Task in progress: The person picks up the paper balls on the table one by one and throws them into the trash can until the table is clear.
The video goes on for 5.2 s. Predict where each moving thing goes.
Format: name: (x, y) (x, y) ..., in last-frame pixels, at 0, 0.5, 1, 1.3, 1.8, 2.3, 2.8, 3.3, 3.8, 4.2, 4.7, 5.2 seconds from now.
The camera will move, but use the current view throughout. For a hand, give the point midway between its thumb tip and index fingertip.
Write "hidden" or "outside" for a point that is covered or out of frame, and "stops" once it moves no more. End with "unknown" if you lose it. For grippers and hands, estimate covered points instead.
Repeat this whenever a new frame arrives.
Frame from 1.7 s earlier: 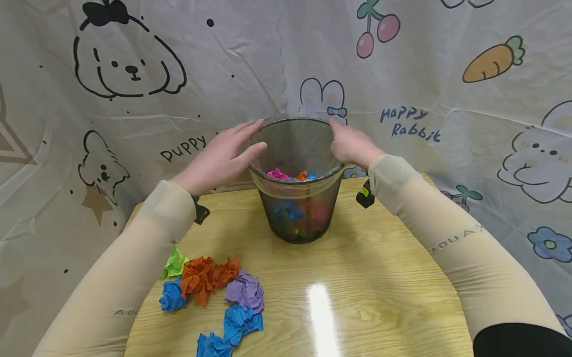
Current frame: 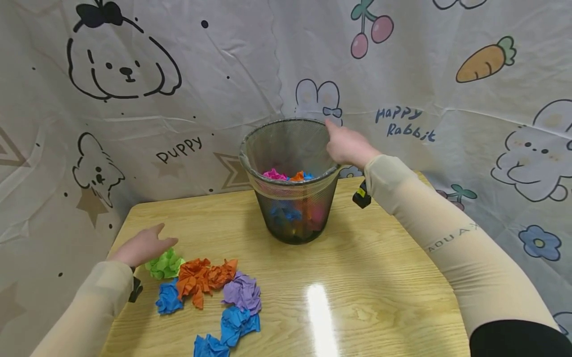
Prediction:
green crumpled paper ball: (164, 265) (164, 265) (176, 263) (177, 262) (178, 258) (179, 236) (185, 200) (197, 169) (218, 142) (241, 133) (272, 141) (282, 152)
left hand: (170, 230) (174, 237) (181, 241) (185, 241) (181, 248) (181, 228) (188, 193) (199, 162) (220, 135) (242, 128) (272, 136) (281, 148)

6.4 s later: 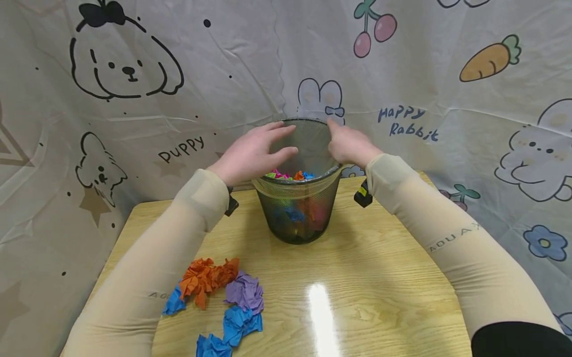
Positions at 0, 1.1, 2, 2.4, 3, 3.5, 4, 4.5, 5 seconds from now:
purple crumpled paper ball: (245, 293) (245, 293) (245, 293) (245, 293) (253, 302) (256, 294) (261, 290) (259, 267) (248, 227)
left hand: (290, 140) (233, 151) (240, 222) (259, 264) (259, 298) (258, 287) (261, 284) (259, 261) (249, 225)

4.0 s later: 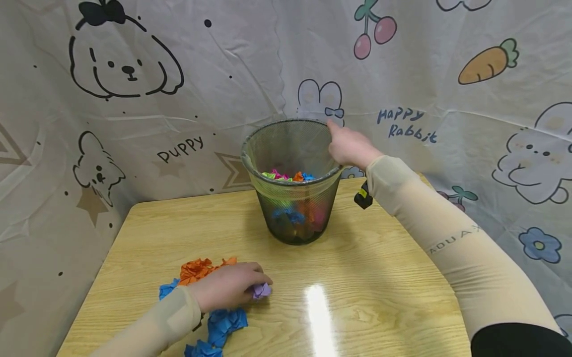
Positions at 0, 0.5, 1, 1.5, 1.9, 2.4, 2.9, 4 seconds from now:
purple crumpled paper ball: (260, 291) (258, 267) (248, 227) (246, 180) (253, 157) (270, 145) (281, 149) (298, 168)
left hand: (260, 284) (258, 262) (249, 225) (247, 182) (254, 156) (269, 145) (279, 148) (291, 147)

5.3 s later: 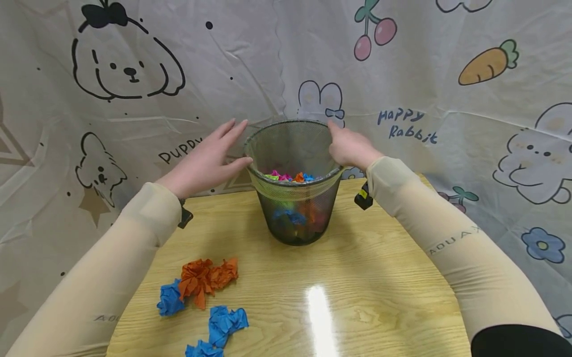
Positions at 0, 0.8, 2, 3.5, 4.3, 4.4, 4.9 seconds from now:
orange crumpled paper ball: (224, 272) (224, 272) (229, 271) (236, 260) (230, 229) (229, 225) (222, 186)
orange crumpled paper ball: (196, 281) (196, 281) (196, 281) (199, 286) (227, 256) (230, 268) (230, 268)
left hand: (245, 142) (231, 197) (234, 264) (238, 258) (234, 227) (234, 224) (226, 188)

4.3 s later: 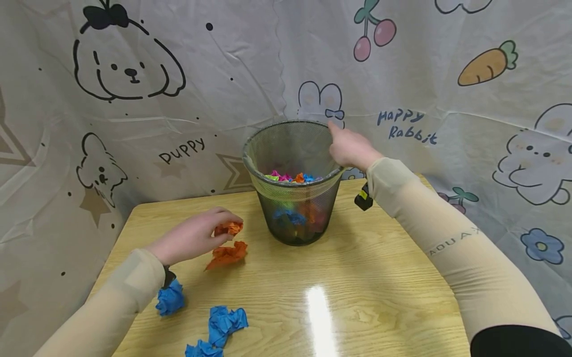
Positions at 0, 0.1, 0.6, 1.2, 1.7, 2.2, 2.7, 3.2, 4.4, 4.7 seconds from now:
orange crumpled paper ball: (230, 229) (229, 225) (222, 186) (235, 146) (271, 140) (285, 148) (287, 154) (309, 209) stops
orange crumpled paper ball: (227, 256) (230, 268) stops
left hand: (234, 227) (234, 224) (226, 188) (241, 149) (275, 144) (287, 151) (291, 149) (286, 143) (235, 183) (240, 212)

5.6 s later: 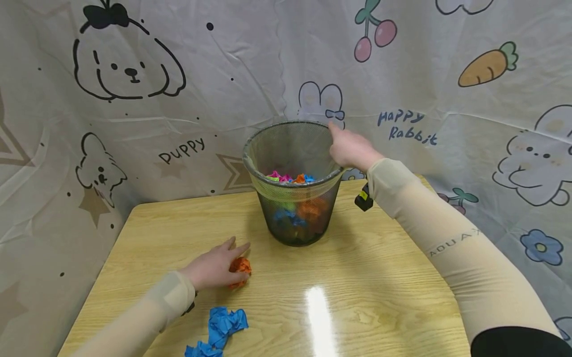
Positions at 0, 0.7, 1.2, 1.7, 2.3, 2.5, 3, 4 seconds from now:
orange crumpled paper ball: (239, 271) (238, 272) (238, 275) (234, 269) (224, 236) (222, 228) (216, 198) (235, 146)
left hand: (246, 256) (242, 263) (240, 267) (237, 260) (228, 230) (225, 220) (219, 192) (238, 142)

